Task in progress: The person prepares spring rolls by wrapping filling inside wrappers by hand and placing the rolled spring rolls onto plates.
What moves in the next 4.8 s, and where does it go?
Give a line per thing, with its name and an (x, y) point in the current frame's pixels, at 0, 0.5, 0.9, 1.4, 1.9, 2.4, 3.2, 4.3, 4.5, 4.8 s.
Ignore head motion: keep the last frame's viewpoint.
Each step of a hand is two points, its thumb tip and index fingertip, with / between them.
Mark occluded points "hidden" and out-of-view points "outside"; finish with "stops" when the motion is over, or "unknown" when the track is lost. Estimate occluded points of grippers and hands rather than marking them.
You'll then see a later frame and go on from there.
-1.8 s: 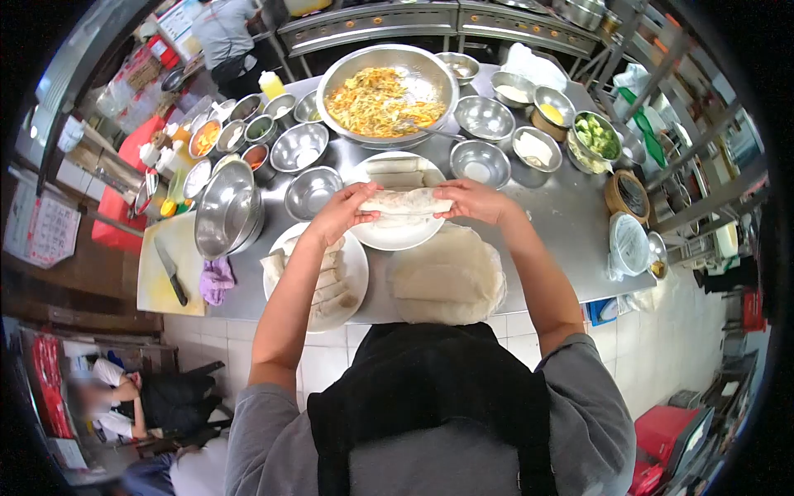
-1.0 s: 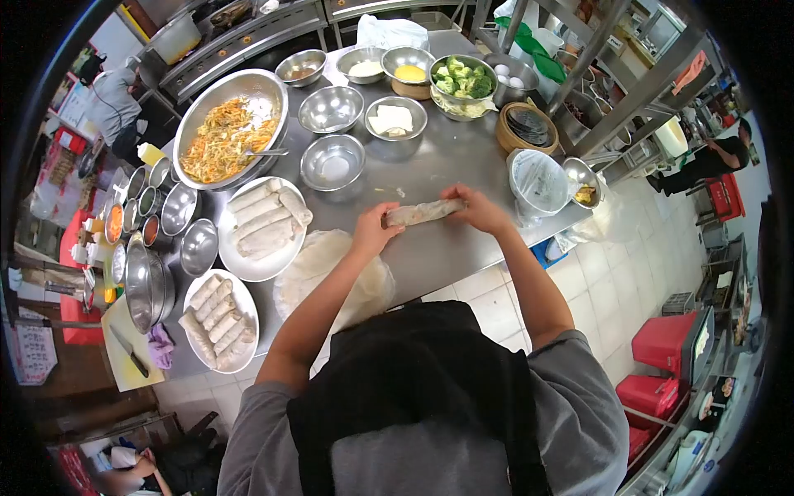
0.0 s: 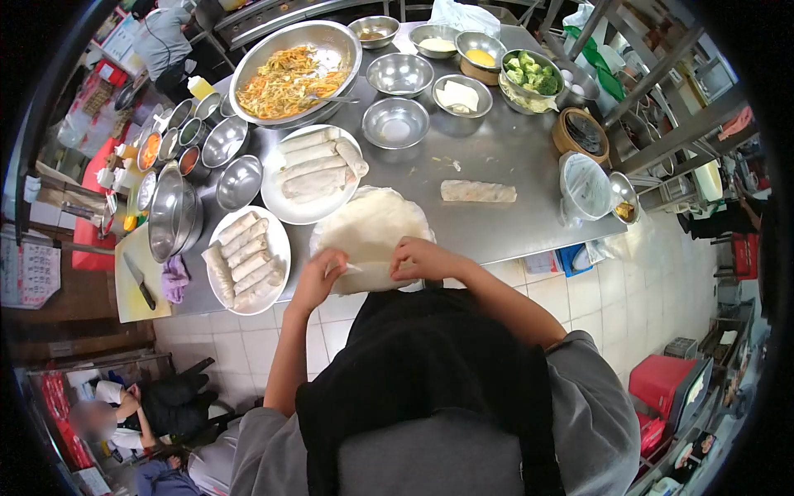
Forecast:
filled spring roll: (479, 192) (479, 192) (479, 192) (479, 192) (479, 192) (479, 192) (478, 189) (492, 200) (497, 179) (482, 193)
thin round spring roll wrapper: (371, 239) (378, 245) (372, 241) (379, 244) (396, 223) (541, 173) (598, 199) (488, 169) stops
thin round spring roll wrapper: hidden hidden hidden (336, 254) (267, 289) (362, 239) stops
left hand: (345, 270)/(343, 264) (373, 251)/(374, 238) (383, 225)/(388, 228) (328, 252)/(333, 251) (219, 280)/(220, 276) (441, 214)/(432, 177) (473, 202)/(469, 181) (488, 216)/(480, 198) (500, 199)/(484, 185) (462, 198)/(442, 184)
right hand: (397, 265)/(393, 258) (411, 220)/(414, 215) (396, 231)/(398, 222) (398, 226)/(394, 225) (440, 190)/(433, 186) (562, 154)/(556, 143) (596, 181)/(592, 166) (504, 199)/(498, 182) (504, 176)/(496, 162) (500, 165)/(498, 152)

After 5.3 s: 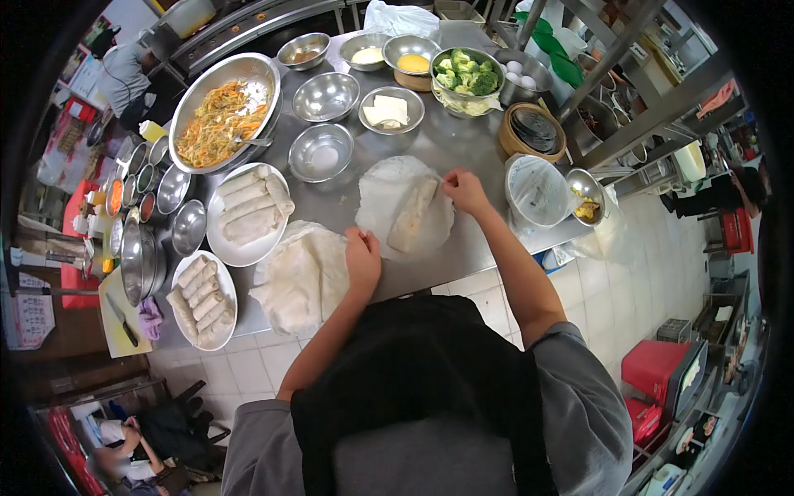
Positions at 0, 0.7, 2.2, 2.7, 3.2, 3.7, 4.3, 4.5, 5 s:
filled spring roll: (413, 216) (397, 229) (404, 229) (414, 227) (420, 227) (421, 230) (417, 227) stops
left hand: (372, 234)/(363, 234) (358, 237)/(347, 219) (394, 244)/(388, 217) (361, 243)/(348, 239) (375, 239)/(371, 237) (378, 245)/(382, 235) (388, 249)/(388, 230) (388, 250)/(387, 232) (388, 261)/(383, 242)
right hand: (443, 186)/(445, 180) (434, 227)/(429, 207) (432, 237)/(422, 213) (377, 252)/(368, 229) (382, 250)/(376, 229) (389, 245)/(388, 225) (453, 227)/(456, 219) (450, 219)/(452, 209) (446, 240)/(439, 220)

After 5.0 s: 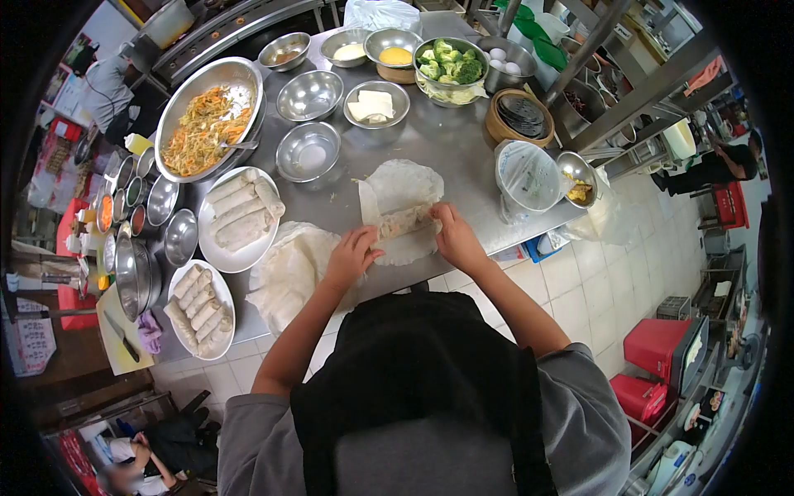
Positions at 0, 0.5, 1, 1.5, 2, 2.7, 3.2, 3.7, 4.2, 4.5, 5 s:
thin round spring roll wrapper: (402, 202) (401, 201) (402, 193) (400, 188) stops
left hand: (383, 256)/(376, 238) (382, 258)/(377, 250) (375, 232)/(371, 227) (370, 220)/(381, 207) (395, 230)/(393, 210) (394, 226)/(389, 208) (411, 227)/(397, 204) (409, 223)/(397, 207) (398, 212)/(392, 204) stops
right hand: (440, 231)/(431, 211) (441, 253)/(436, 233) (436, 219)/(436, 214) (423, 199)/(427, 196) (422, 198)/(426, 194) (399, 229)/(399, 202) (403, 225)/(401, 202) stops

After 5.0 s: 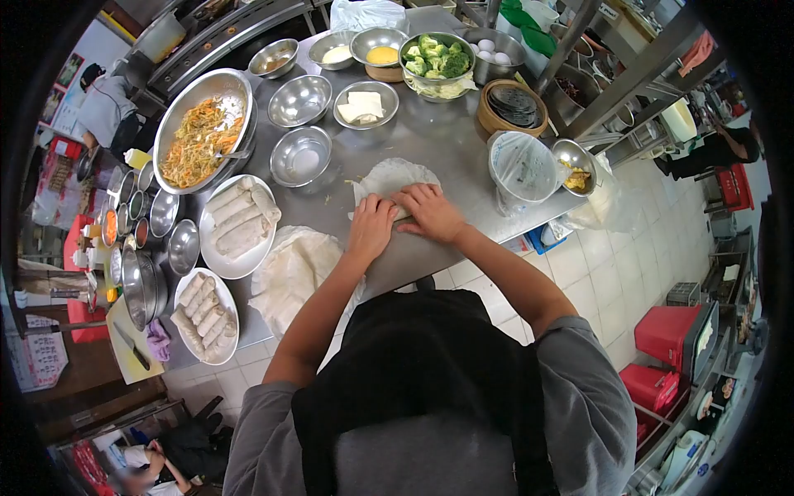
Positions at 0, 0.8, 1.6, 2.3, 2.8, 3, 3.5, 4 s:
left hand: (395, 213)/(391, 203) (355, 207)/(352, 205) (361, 215)/(354, 216) (368, 218)/(358, 206) (398, 228)/(385, 206) (404, 229)/(395, 203) (410, 226)/(405, 202) (410, 226)/(405, 203)
right hand: (400, 225)/(398, 200) (399, 227)/(395, 206) (399, 227)/(395, 207) (399, 227)/(395, 207) (402, 225)/(395, 203) (409, 222)/(399, 197) (439, 179)/(442, 169) (416, 187)/(416, 183)

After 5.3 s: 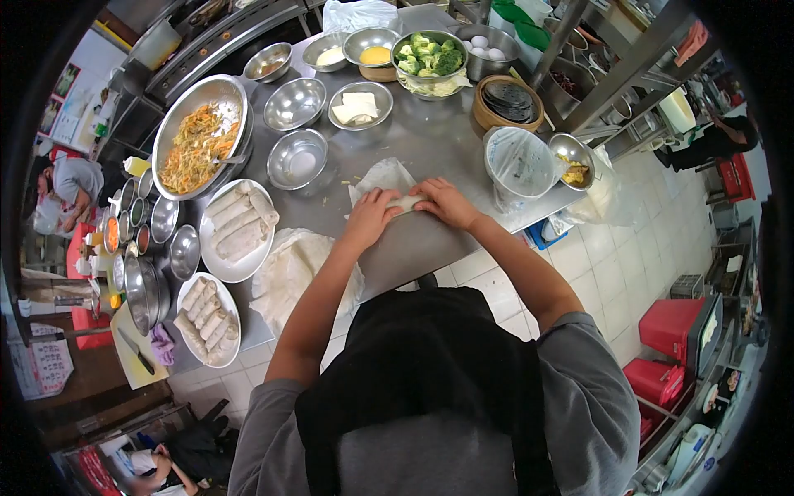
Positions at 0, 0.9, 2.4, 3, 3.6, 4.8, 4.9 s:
filled spring roll: (399, 205) (397, 206) (387, 208) (386, 209) (383, 205) (390, 196) (391, 195)
left hand: (401, 209)/(396, 196) (399, 209)/(394, 195) (392, 220)/(381, 200) (386, 224)/(376, 203) (379, 217)/(368, 202) (372, 218)/(377, 195) (372, 218)/(378, 194)
right hand: (416, 207)/(414, 194) (410, 219)/(402, 196) (397, 222)/(391, 199) (397, 221)/(391, 198) (396, 214)/(393, 195) (329, 170)/(317, 180) (353, 182)/(344, 194)

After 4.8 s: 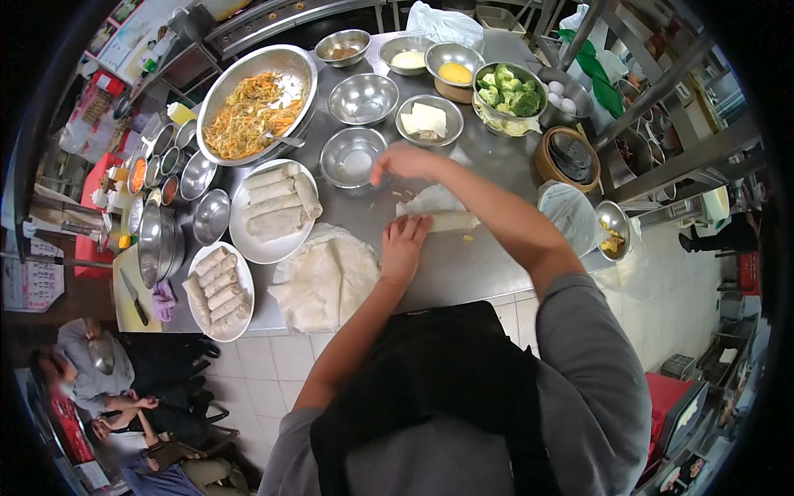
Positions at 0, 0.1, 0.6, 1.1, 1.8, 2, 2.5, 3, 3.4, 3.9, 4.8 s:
thin round spring roll wrapper: (434, 203) (436, 209) (434, 209) (432, 204) (433, 204) (420, 208) (436, 203) (434, 203) (418, 207) (437, 202) (436, 199)
right hand: (386, 179)/(372, 185) (407, 198)/(394, 207) (415, 199)/(402, 206) (378, 165)/(368, 174) (434, 177)/(417, 177) (379, 162)/(371, 162) (461, 197)/(443, 201) (469, 196)/(442, 197) (370, 161)/(365, 163) (481, 195)/(456, 197) (450, 241)/(444, 219)

